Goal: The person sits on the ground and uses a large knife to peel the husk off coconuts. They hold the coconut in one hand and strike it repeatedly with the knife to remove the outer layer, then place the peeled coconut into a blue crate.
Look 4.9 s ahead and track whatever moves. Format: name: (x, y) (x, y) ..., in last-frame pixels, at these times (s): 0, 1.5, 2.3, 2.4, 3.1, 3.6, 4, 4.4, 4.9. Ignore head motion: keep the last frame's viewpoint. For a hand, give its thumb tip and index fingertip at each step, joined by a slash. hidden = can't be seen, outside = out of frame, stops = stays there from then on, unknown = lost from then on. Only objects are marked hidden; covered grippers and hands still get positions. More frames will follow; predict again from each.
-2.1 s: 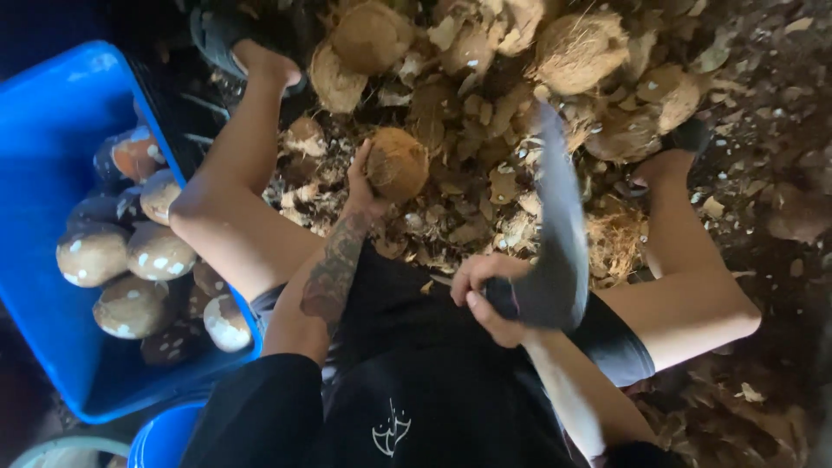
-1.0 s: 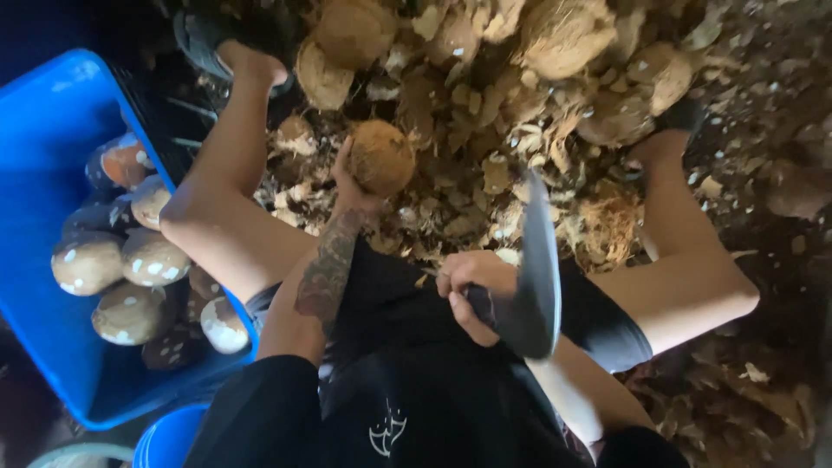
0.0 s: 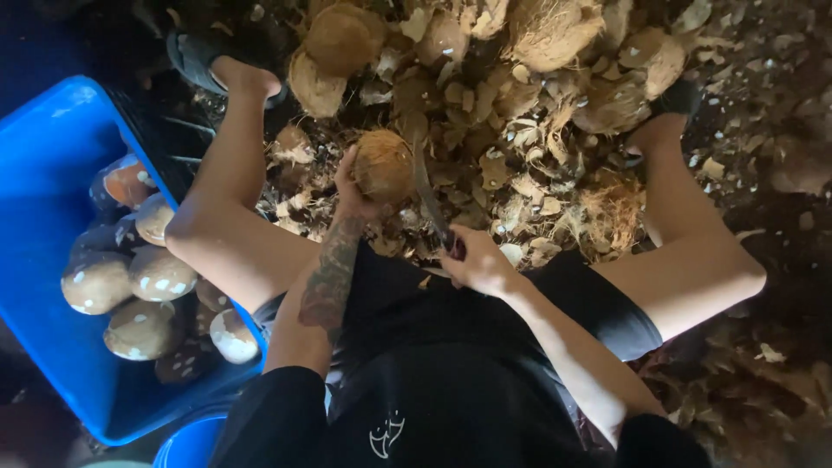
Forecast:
large curved knife: (428, 192) (559, 200) (428, 185) (434, 183) (465, 174) (442, 207) (475, 214) (419, 208) (511, 213)
left hand: (360, 139)/(386, 138) (358, 131)/(384, 138) (367, 143)/(398, 138) (370, 144)/(406, 144) (342, 135)/(388, 128) (371, 137)/(393, 144) (358, 139)/(389, 144) (349, 132)/(392, 128) (348, 152)/(385, 150)
right hand: (439, 261)/(445, 260) (466, 265)/(479, 268) (443, 266)/(445, 267) (444, 263)/(446, 264) (470, 249)/(458, 236) (450, 258)/(449, 262) (455, 264)/(455, 266) (446, 268)/(453, 251) (462, 326)/(474, 329)

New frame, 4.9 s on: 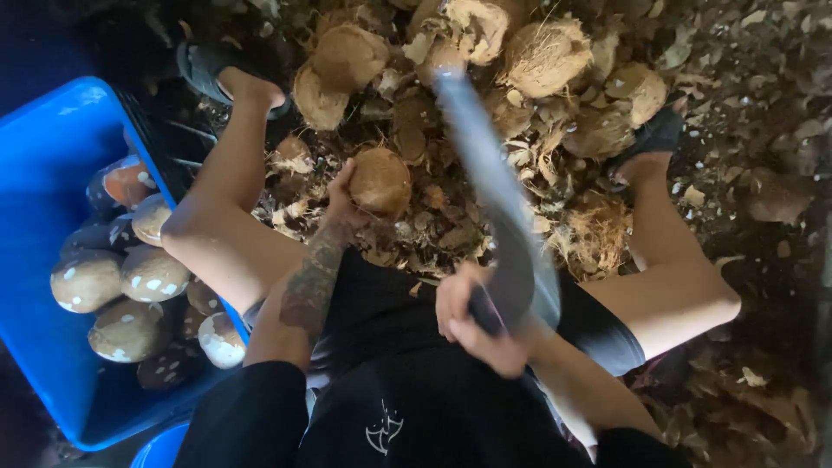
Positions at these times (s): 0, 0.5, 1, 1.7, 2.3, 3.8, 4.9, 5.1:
large curved knife: (501, 214) (455, 179) (441, 210) (435, 179) (449, 170) (535, 243) (488, 166) (458, 196)
left hand: (346, 157)/(381, 158) (349, 140)/(381, 151) (351, 145)/(388, 147) (326, 134)/(373, 134) (324, 140)/(364, 131) (365, 151)/(369, 149) stops
right hand: (450, 322)/(462, 326) (460, 254)/(452, 256) (445, 264)/(445, 271) (444, 257)/(439, 254) (454, 248)/(449, 246) (449, 257)/(450, 256) (447, 248)/(442, 261) (435, 246)/(439, 249)

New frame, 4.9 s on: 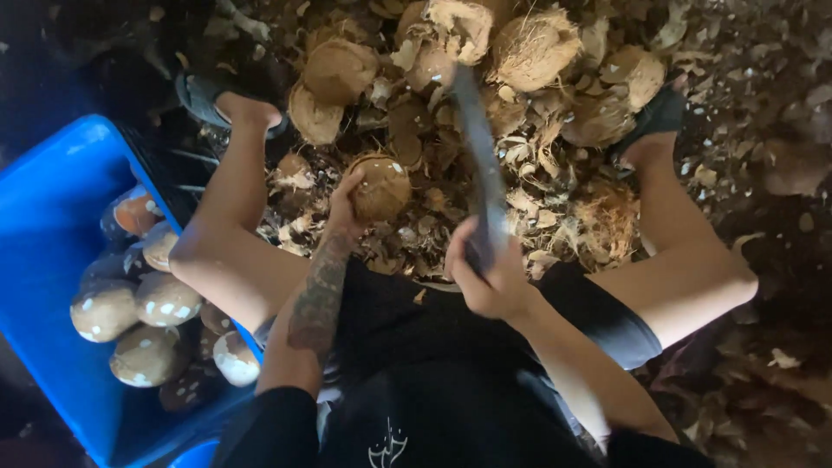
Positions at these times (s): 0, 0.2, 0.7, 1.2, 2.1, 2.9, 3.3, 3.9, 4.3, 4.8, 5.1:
brown coconut: (380, 187) (378, 185) (380, 188) (376, 185) (380, 197) (375, 184) (379, 191) (374, 189) (383, 185) (379, 183) (367, 174)
large curved knife: (482, 169) (459, 201) (549, 215) (473, 167) (448, 233) (424, 201) (444, 229) (422, 217) (427, 235) (439, 224) (481, 162)
left hand: (359, 167)/(375, 169) (359, 164)/(374, 164) (367, 169)/(370, 160) (363, 164)/(361, 156) (350, 164)/(380, 163) (353, 162)/(369, 164) (359, 166)/(376, 168) (355, 155)/(363, 179) (355, 156)/(381, 159) (346, 160)/(380, 160) (331, 156)/(364, 151)
right hand: (450, 254)/(446, 269) (441, 253)/(445, 255) (451, 254)/(458, 263) (445, 247)/(444, 249) (444, 268)/(444, 267) (428, 289)/(435, 293) (451, 276)/(447, 272) (434, 275)/(441, 288) (427, 296)/(434, 301) (443, 268)/(445, 262) (453, 253)/(457, 258)

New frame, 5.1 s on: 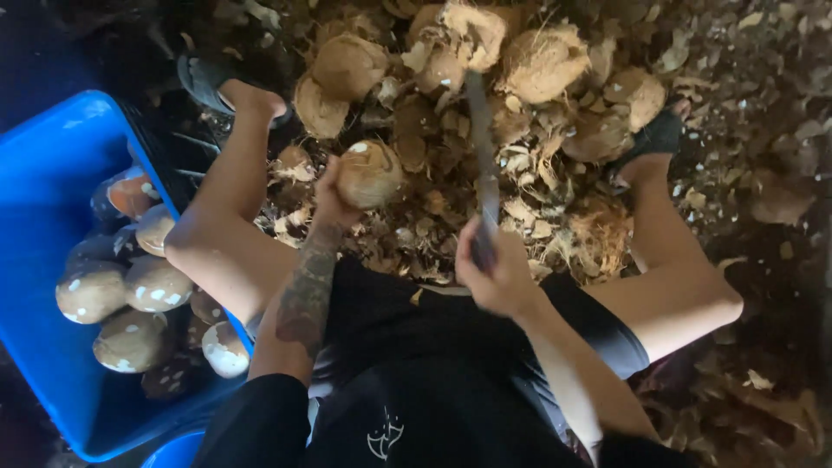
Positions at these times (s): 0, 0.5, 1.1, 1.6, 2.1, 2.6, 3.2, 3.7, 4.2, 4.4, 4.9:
brown coconut: (368, 174) (378, 181) (380, 180) (371, 185) (380, 191) (372, 183) (364, 170) (371, 181) (361, 168) (363, 166) (380, 186)
large curved knife: (485, 169) (420, 224) (424, 214) (520, 304) (500, 222) (454, 181) (444, 189) (405, 225) (435, 204) (469, 166) (605, 295)
left hand: (333, 154)/(366, 151) (356, 159)/(377, 157) (352, 154)/(378, 157) (349, 159)/(366, 166) (356, 162)/(380, 168) (336, 158)/(369, 155) (322, 161)/(351, 153) (335, 159)/(366, 152) (327, 152)/(358, 145) (326, 151)/(360, 147) (363, 162)/(387, 170)
right hand: (453, 257)/(457, 263) (429, 277)/(433, 282) (438, 274)/(437, 275) (442, 273)/(443, 276) (451, 277)/(452, 285) (448, 271)/(447, 272) (430, 288)/(434, 291) (425, 281)/(431, 267) (416, 233)/(417, 239) (442, 228)/(442, 232) (457, 276)/(474, 280)

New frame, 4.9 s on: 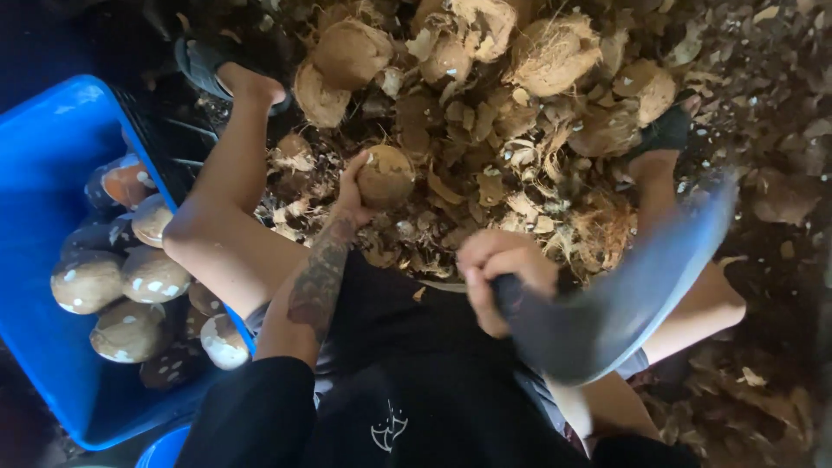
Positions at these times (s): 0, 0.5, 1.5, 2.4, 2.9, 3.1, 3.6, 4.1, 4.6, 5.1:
brown coconut: (385, 177) (378, 174) (384, 178) (370, 171) (369, 171) (374, 175) (367, 166) (389, 177) (372, 175) (371, 172)
large curved knife: (618, 306) (486, 166) (427, 226) (512, 213) (445, 174) (560, 296) (578, 235) (433, 235) (434, 222) (454, 227)
left hand: (368, 151)/(392, 160) (357, 145)/(382, 154) (362, 150)/(384, 156) (348, 144)/(371, 152) (345, 147)/(368, 148) (354, 153)/(373, 154) (342, 144)/(366, 147) (381, 178)/(382, 135) (350, 154)/(374, 161) (352, 148)/(370, 148)
right hand: (465, 278)/(482, 283) (453, 247)/(457, 256) (434, 265)/(438, 265) (453, 280)/(461, 285) (449, 266)/(447, 267) (446, 276)/(446, 280) (448, 278)/(458, 289) (413, 285)/(423, 300) (440, 276)/(438, 279) (437, 261)/(440, 260)

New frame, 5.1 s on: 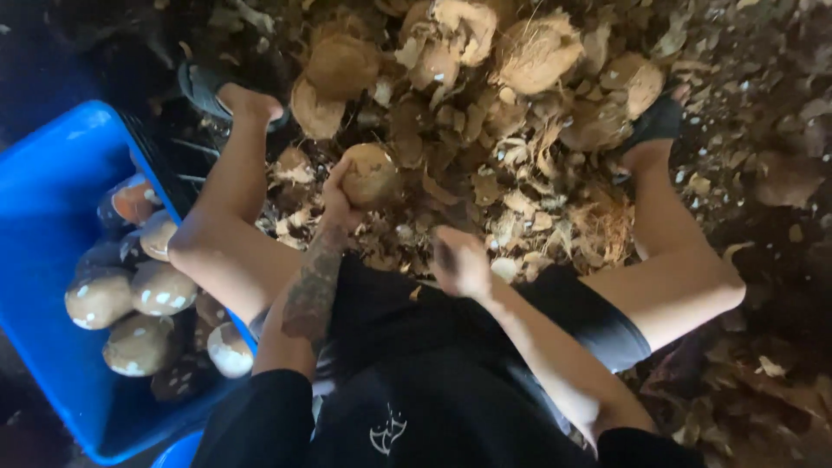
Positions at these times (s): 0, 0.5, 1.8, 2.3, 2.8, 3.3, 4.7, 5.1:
large curved knife: (450, 221) (576, 279) (410, 209) (548, 278) (560, 217) (434, 175) (446, 232) (539, 286)
left hand: (347, 152)/(366, 153) (351, 159)/(369, 164) (343, 156)/(359, 157) (345, 161)/(361, 164) (348, 156)/(365, 160) (348, 156)/(369, 162) (334, 162)/(360, 155) (346, 160)/(366, 163)
right hand: (436, 256)/(439, 254) (437, 281)/(451, 284) (418, 258)/(422, 232) (428, 258)/(430, 257) (452, 270)/(462, 273) (449, 263)/(453, 269) (438, 262)/(439, 268) (433, 254)/(437, 257)

